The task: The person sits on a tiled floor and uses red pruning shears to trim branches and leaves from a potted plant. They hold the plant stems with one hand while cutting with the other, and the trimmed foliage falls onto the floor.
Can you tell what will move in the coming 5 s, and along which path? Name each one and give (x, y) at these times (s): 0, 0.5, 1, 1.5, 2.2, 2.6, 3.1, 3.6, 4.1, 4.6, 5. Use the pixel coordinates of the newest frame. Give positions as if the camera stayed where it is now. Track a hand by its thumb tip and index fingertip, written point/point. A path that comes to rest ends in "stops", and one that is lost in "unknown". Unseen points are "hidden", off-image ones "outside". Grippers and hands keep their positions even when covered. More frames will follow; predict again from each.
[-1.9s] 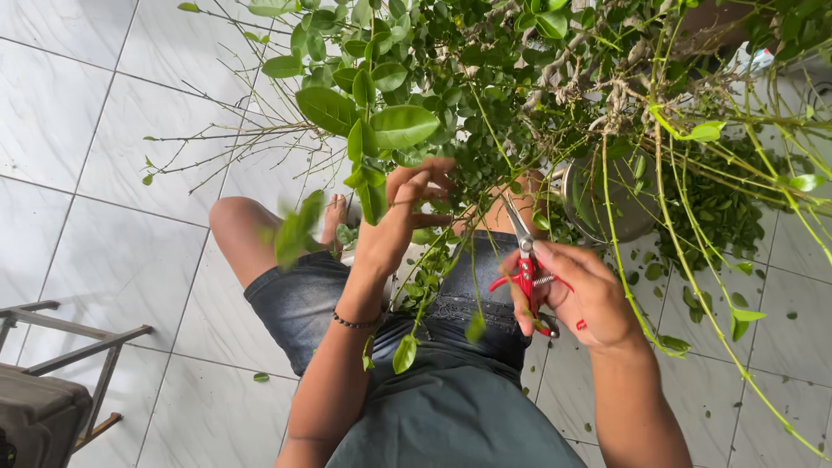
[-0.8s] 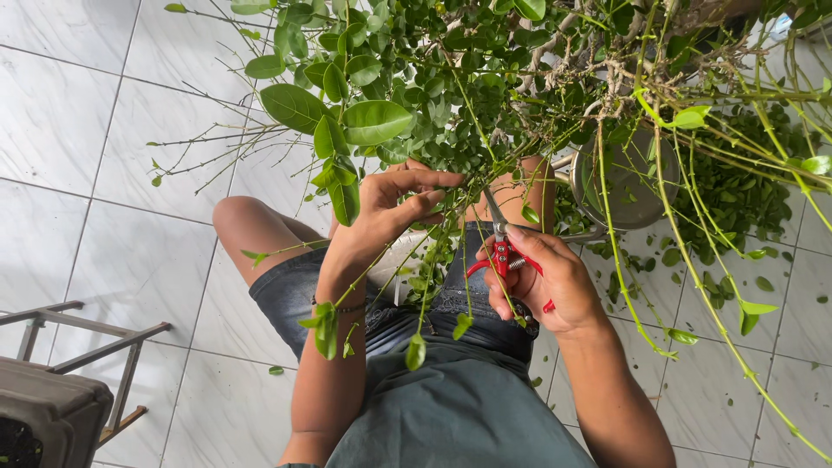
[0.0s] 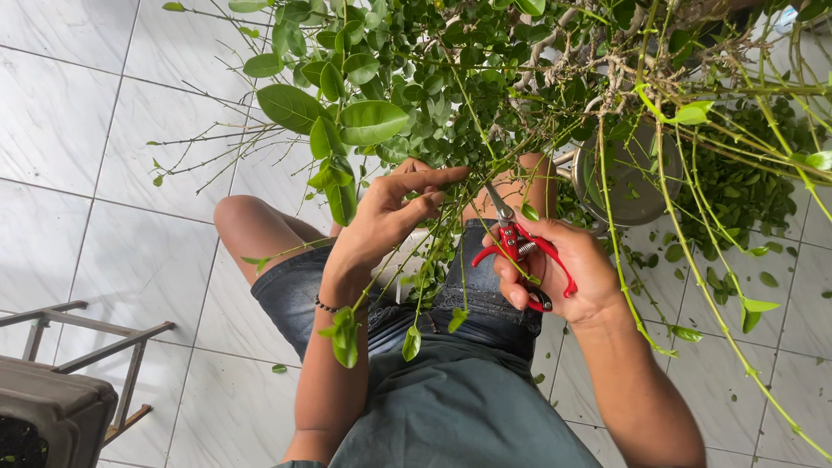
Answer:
left hand: (442, 199)/(458, 169) (452, 196)/(465, 165) (452, 200)/(464, 167) (451, 199)/(465, 168) (449, 191)/(464, 162) (465, 180)/(466, 160) (446, 160)/(451, 168) stops

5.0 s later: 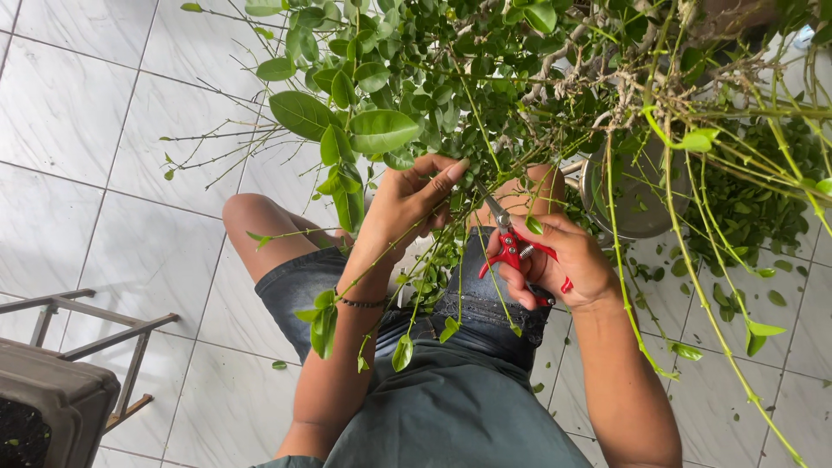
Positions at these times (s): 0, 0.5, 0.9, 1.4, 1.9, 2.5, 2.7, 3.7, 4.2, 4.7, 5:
red pruning shears: (510, 247) (505, 244) (495, 227) (492, 227) (493, 231) (498, 226) (502, 227) (500, 241) (497, 236) (504, 242) (497, 231)
left hand: (460, 169)/(464, 177) (459, 172)/(458, 170) (455, 176)/(458, 165) (455, 182)/(458, 168) (447, 174)/(457, 162) (458, 182)/(452, 155) (456, 173)/(460, 164) (463, 180)/(473, 164) (467, 192)/(479, 166) (466, 190)/(473, 155) (471, 194)/(476, 160)
right hand: (518, 221)/(494, 251) (511, 229)/(491, 257) (496, 208)/(492, 251) (490, 209)/(484, 250) (494, 214)/(483, 247) (498, 231)/(490, 253) (495, 235)/(507, 260) (512, 228)/(481, 253) (512, 220)/(480, 241) (519, 225)/(487, 244) (513, 213)/(481, 233)

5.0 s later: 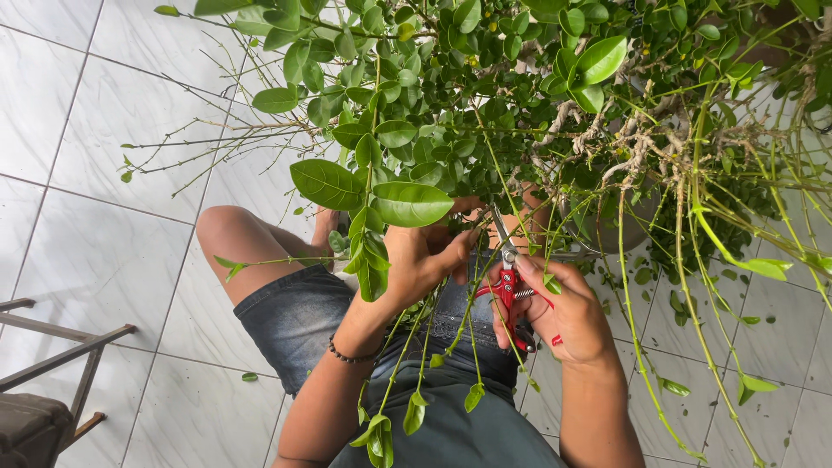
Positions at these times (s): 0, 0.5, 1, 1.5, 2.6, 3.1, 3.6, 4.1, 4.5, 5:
left hand: (481, 240)/(486, 204) (478, 236)/(484, 202) (484, 236)/(483, 190) (482, 197)/(483, 187) (475, 198)/(482, 192) (473, 197)/(481, 192) (476, 200)/(484, 196) (484, 203)/(484, 195) stops
right hand: (525, 264)/(489, 280) (522, 259)/(492, 278) (527, 261)/(492, 278) (524, 253)/(495, 284) (526, 257)/(490, 274) (525, 259)/(489, 277) (527, 259)/(492, 277) (529, 266)/(494, 286) (529, 268)/(495, 290) (514, 275)/(503, 321)

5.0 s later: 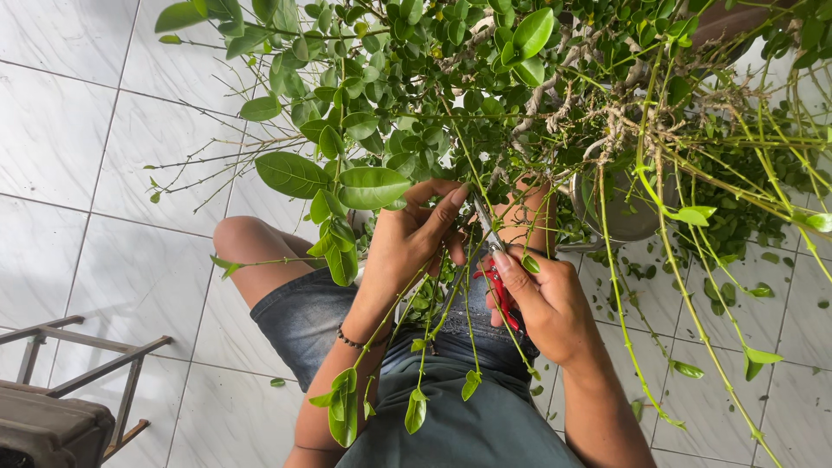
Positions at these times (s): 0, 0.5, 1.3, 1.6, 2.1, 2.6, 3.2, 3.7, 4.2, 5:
red pruning shears: (499, 268) (501, 267) (501, 277) (502, 275) (503, 277) (512, 269) (512, 260) (514, 260) (511, 262) (508, 264)
right hand: (494, 258)/(488, 304) (496, 256)/(492, 301) (513, 263)/(484, 281) (515, 262)/(485, 279) (517, 261)/(488, 280) (504, 269)/(511, 291) (497, 253)/(509, 296) (504, 261)/(511, 269) (497, 260)/(508, 261) (497, 263)/(504, 267)

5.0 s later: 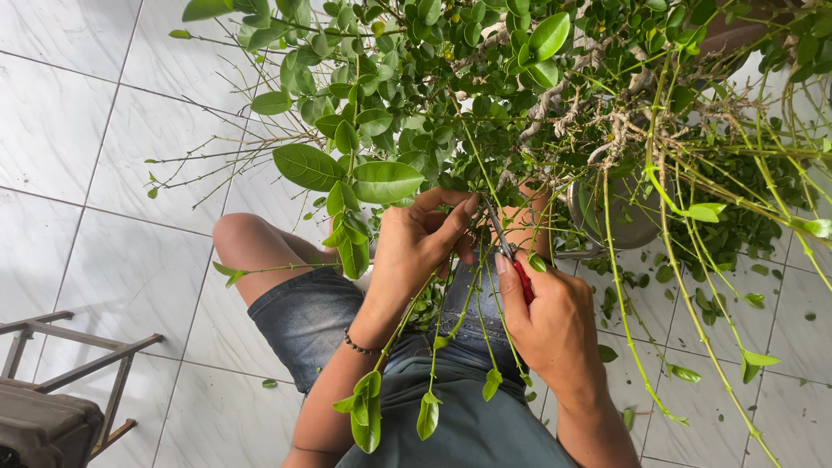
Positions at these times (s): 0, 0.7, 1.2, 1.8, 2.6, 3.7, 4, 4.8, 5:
red pruning shears: (514, 264) (542, 293) (536, 310) (504, 264) (498, 247) (511, 239) (510, 238) (501, 247) (501, 247)
left hand: (474, 205)/(478, 205) (474, 210)/(490, 177) (501, 211)/(512, 193) (491, 201)/(492, 198) (478, 189)/(483, 186) (470, 192)/(482, 182) (472, 191)/(483, 180) (468, 197)/(485, 190) (468, 195)/(486, 186)
right hand: (503, 263)/(509, 268) (548, 284)/(539, 321) (542, 302)/(529, 332) (512, 251)/(484, 263) (496, 240)/(483, 253) (504, 236)/(505, 240) (500, 235)/(505, 242) (506, 241)/(482, 248) (506, 238)/(483, 245)

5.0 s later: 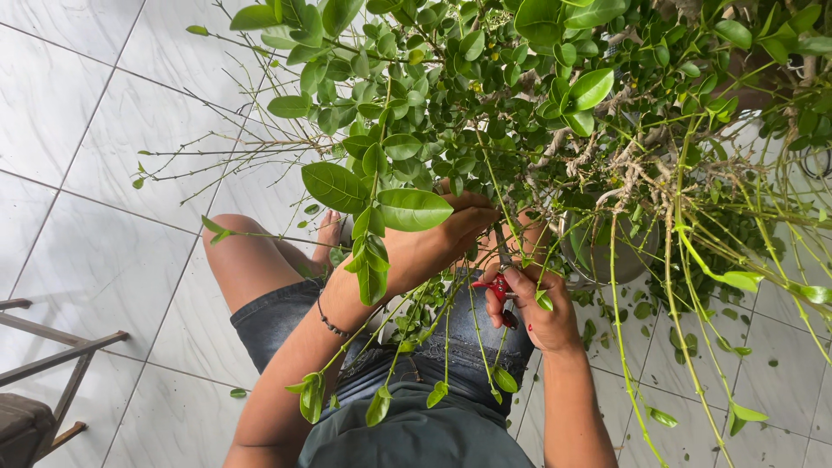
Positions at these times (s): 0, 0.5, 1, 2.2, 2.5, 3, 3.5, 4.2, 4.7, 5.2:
red pruning shears: (503, 278) (504, 278) (507, 277) (512, 283) (526, 295) (529, 311) (532, 337) (485, 303) (529, 381) (409, 375)
left hand: (478, 224)/(497, 218) (480, 225)/(495, 220) (482, 228)/(494, 221) (488, 225)/(487, 224) (477, 221)/(484, 223) (480, 218)/(488, 211) (392, 279)/(395, 262) (442, 272)/(445, 238) (311, 295)/(319, 266) (332, 343)/(351, 310)
right hand: (509, 269)/(484, 274) (508, 273)/(485, 275) (509, 272)/(489, 281) (506, 277)/(489, 293) (519, 289)/(503, 301) (524, 304)/(512, 319) (485, 337)/(482, 302) (462, 274)/(473, 271) (510, 359)/(519, 348) (409, 371)/(398, 345)

